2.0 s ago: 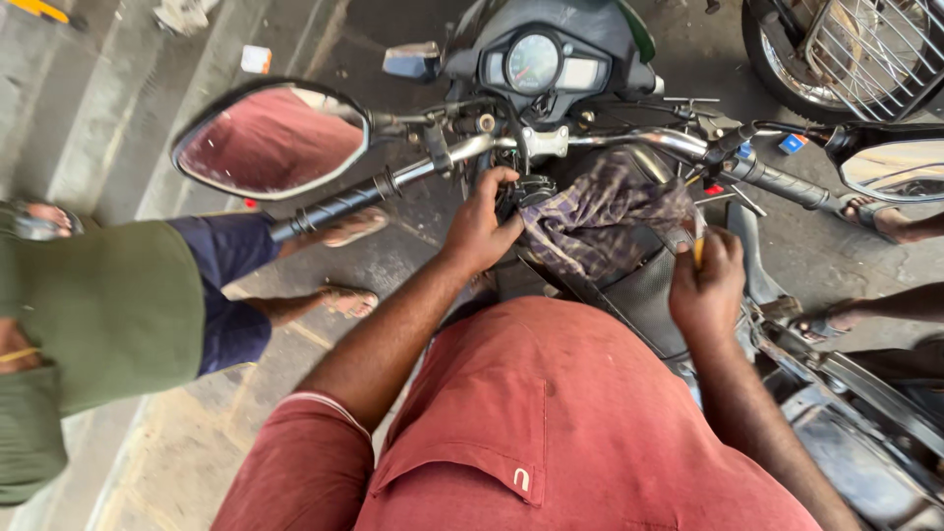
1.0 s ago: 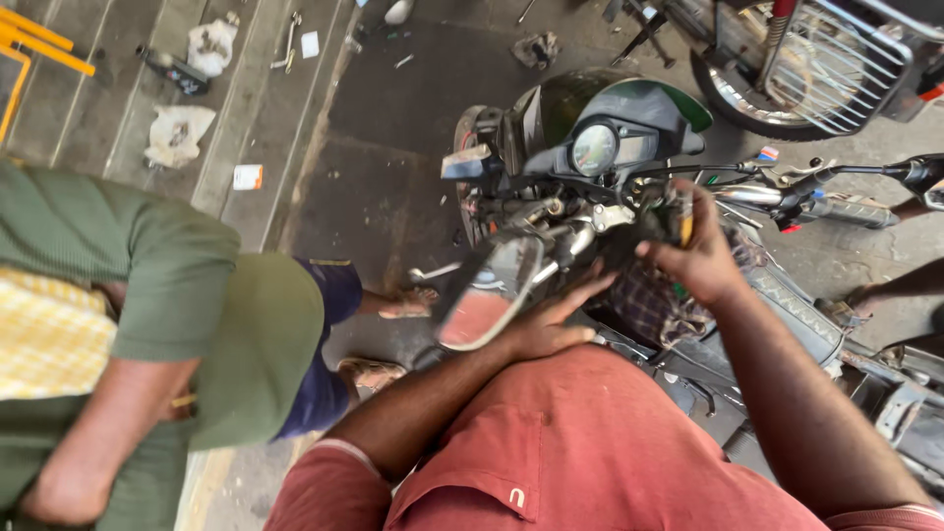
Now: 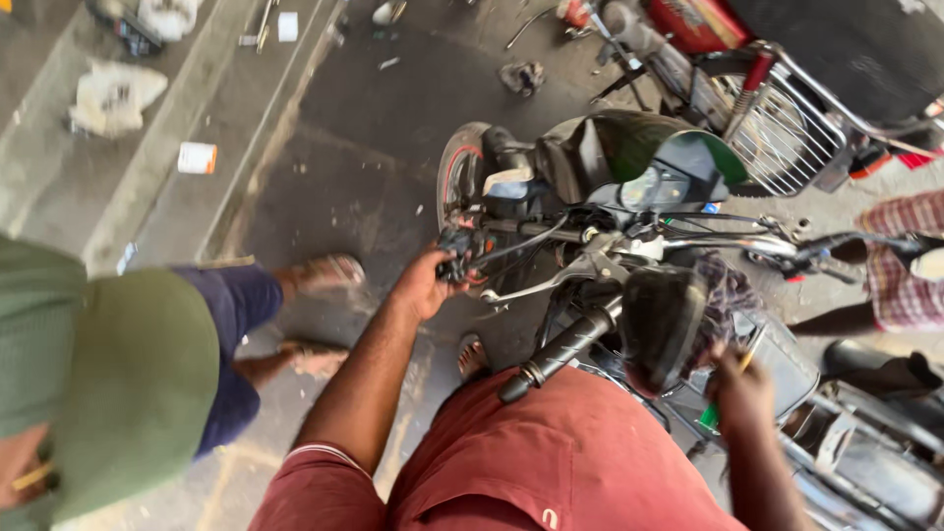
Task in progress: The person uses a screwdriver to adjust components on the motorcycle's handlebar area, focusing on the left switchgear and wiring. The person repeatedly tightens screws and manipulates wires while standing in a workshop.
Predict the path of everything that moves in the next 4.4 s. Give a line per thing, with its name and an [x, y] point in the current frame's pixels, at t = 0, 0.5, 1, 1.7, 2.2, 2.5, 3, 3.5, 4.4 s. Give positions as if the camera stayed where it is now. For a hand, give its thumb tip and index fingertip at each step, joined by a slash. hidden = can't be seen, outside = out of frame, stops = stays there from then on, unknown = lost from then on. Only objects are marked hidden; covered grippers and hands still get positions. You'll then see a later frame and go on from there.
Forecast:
yellow and green screwdriver: [733, 378] [636, 403] [622, 337] [632, 333] [679, 339] [660, 329] [674, 335] [688, 341] [654, 402]
black switchgear housing: [460, 251] hidden hidden [566, 327] [600, 315] [604, 312] [610, 306] [634, 303] [623, 318]
motorcycle handlebar with mirrors: [643, 248] [643, 248] [643, 258] [652, 258] [669, 256] [671, 258] [644, 254] [665, 246] [646, 250]
left hand: [455, 249]/[465, 239] [589, 338]/[588, 303] [525, 338]/[534, 336] [489, 292]/[504, 283] [577, 295]/[588, 283] [609, 301]/[618, 276] [569, 308]/[598, 290] [600, 310]/[625, 287] [634, 303]/[622, 325]
right hand: [716, 343]/[709, 347] [611, 362]/[614, 331] [592, 355]/[596, 309] [615, 350]/[610, 340] [660, 348]/[659, 286] [636, 333]/[655, 285] [624, 311]/[649, 279] [640, 325]/[669, 296] [691, 320]/[678, 302]

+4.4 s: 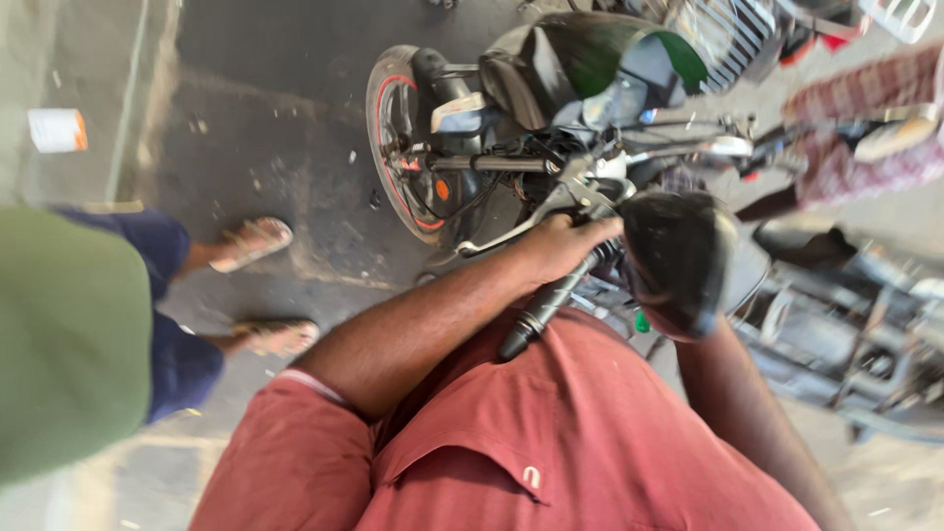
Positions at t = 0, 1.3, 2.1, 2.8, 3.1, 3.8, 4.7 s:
yellow and green screwdriver: [643, 317] [599, 238] [676, 258] [648, 188] [584, 173] [598, 164] [643, 149]
black switchgear housing: [606, 240] [534, 235] [549, 250] [567, 259] [574, 260] [582, 260] [602, 246]
motorcycle handlebar with mirrors: [615, 165] [618, 182] [634, 178] [658, 164] [663, 162] [668, 155] [672, 130]
left hand: [618, 223]/[604, 247] [536, 203]/[537, 247] [554, 229]/[543, 267] [565, 239]/[556, 275] [570, 243]/[563, 278] [585, 243]/[577, 274] [621, 236]/[597, 259]
right hand: [673, 231]/[657, 215] [589, 235]/[572, 233] [660, 250]/[679, 240] [644, 196]/[628, 186] [593, 195]/[584, 194] [600, 196]/[585, 190] [631, 185]/[621, 180]

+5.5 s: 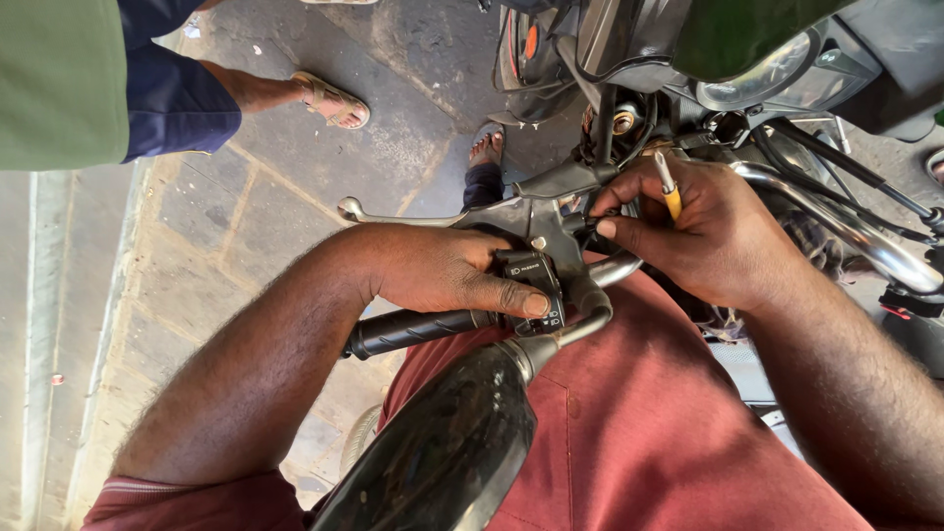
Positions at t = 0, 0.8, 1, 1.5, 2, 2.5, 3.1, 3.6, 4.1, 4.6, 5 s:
yellow and green screwdriver: [673, 201] [682, 187] [672, 188] [702, 175] [701, 160] [701, 171] [707, 219] [702, 198] [702, 189] [706, 182] [704, 181]
motorcycle handlebar with mirrors: [708, 170] [725, 159] stops
left hand: [545, 309]/[550, 306] [548, 307]/[563, 304] [547, 306]/[562, 301] [550, 306]/[555, 305] [552, 307]/[613, 249] [551, 305]/[550, 305] [547, 304]/[552, 297] [548, 303]/[553, 295] [554, 308]/[582, 274] [548, 307]/[592, 275] [552, 307]/[601, 272]
right hand: [605, 232]/[604, 213] [603, 225]/[606, 212] [603, 228]/[605, 215] [630, 207]/[614, 198] [633, 207]/[622, 195] [641, 209]/[626, 188] [632, 229]/[619, 219] [638, 222]/[616, 201] [633, 218]/[619, 197] [631, 220]/[632, 197] [629, 217]/[629, 197]

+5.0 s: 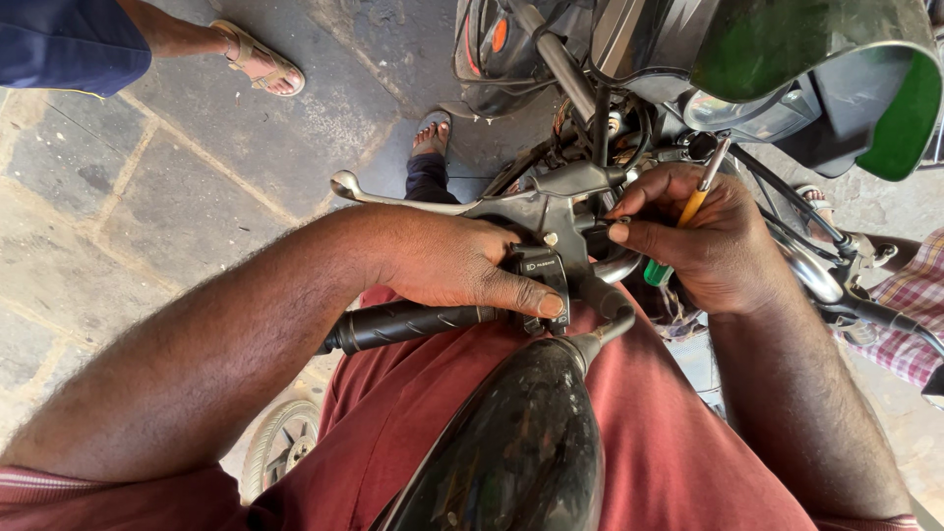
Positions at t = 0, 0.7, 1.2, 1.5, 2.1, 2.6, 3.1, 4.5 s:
yellow and green screwdriver: [692, 207] [687, 202] [699, 196] [702, 204] [703, 194] [694, 214] [692, 223] [666, 208]
left hand: [564, 316]/[592, 282] [558, 313]/[539, 307] [561, 313]/[542, 302] [567, 321]/[566, 311] [566, 315]/[536, 307] [570, 318]/[573, 315] [562, 315]/[548, 313] [555, 316]/[547, 308]
right hand: [619, 232]/[623, 213] [616, 228]/[623, 212] [626, 215]/[624, 200] [631, 219]/[625, 202] [624, 213]/[627, 198] [624, 216]/[618, 206] [632, 219]/[619, 213] [611, 220]/[608, 216]

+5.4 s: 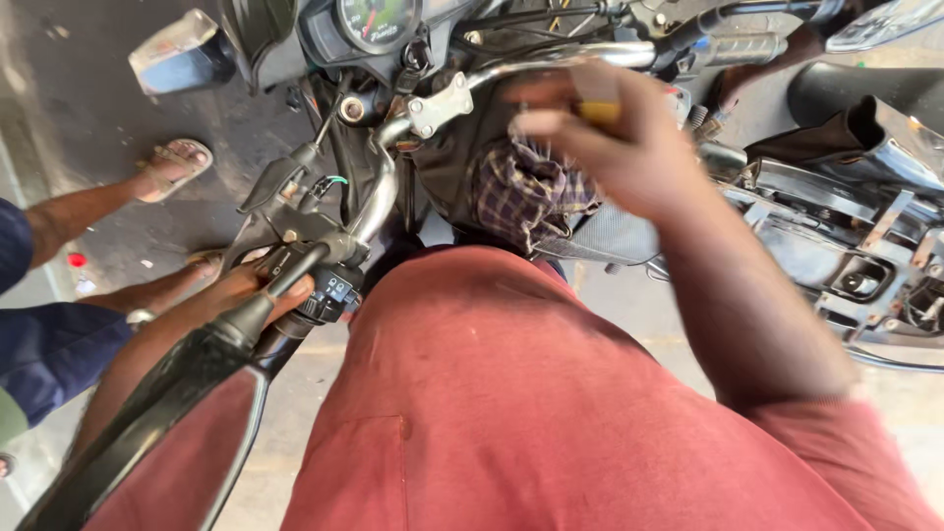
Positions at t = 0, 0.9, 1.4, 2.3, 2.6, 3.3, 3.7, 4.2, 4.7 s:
yellow and green screwdriver: [594, 111] [635, 192] [621, 184] [593, 167] [507, 251] [441, 227] [414, 261] [380, 250] [378, 247]
black switchgear housing: [327, 292] [339, 294] [339, 294] [339, 294] [339, 294] [330, 300] [308, 270] stops
purple plaid cloth: [528, 189] [516, 88] [556, 127] [493, 174] stops
motorcycle handlebar with mirrors: [440, 106] [444, 106] [444, 106] [444, 106] [444, 106] [448, 144] [429, 126] [419, 125] [413, 113]
left hand: [356, 285]/[360, 258] [502, 108]/[476, 84] [524, 167]/[506, 106] [424, 189]/[443, 176] [464, 168]/[501, 180] [256, 317]/[302, 294] [273, 238]/[315, 239] [274, 226]/[316, 233] [275, 236]/[329, 232]
right hand: [533, 144]/[543, 114] [610, 201]/[624, 177] [581, 172]/[586, 161] [567, 184]/[574, 156] [484, 267]/[468, 239] [410, 244]/[412, 236] [370, 263]/[368, 256] [341, 246]/[336, 246] [335, 253]/[334, 243]

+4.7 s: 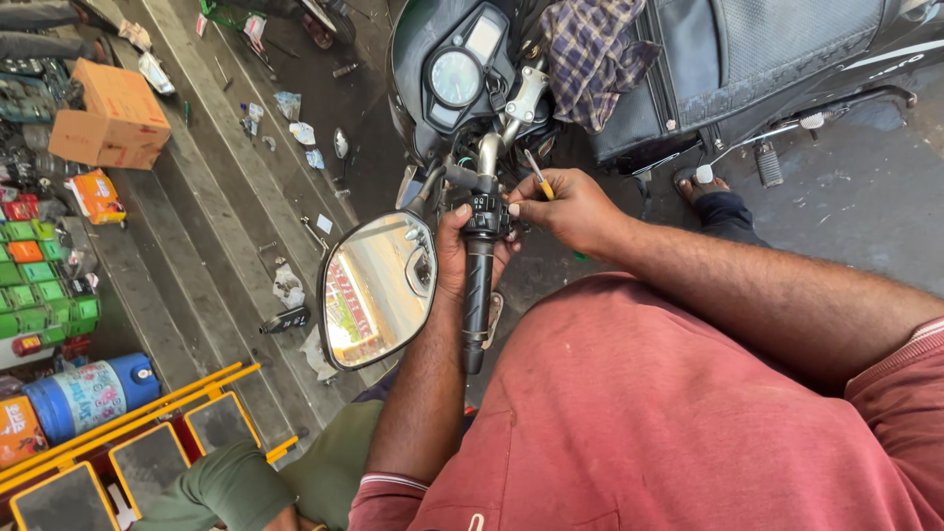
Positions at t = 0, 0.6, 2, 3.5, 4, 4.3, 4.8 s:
yellow and green screwdriver: [546, 187] [548, 213] [529, 216] [528, 227] stops
left hand: [461, 208]/[505, 198] [456, 212]/[502, 199] [452, 210]/[498, 219] [450, 206]/[496, 209] stops
right hand: [514, 209]/[513, 205] [546, 222]/[532, 212] [533, 223]/[524, 214] [521, 236]/[520, 225] [522, 233]/[517, 228] [521, 235]/[514, 221] [521, 233]/[517, 228]

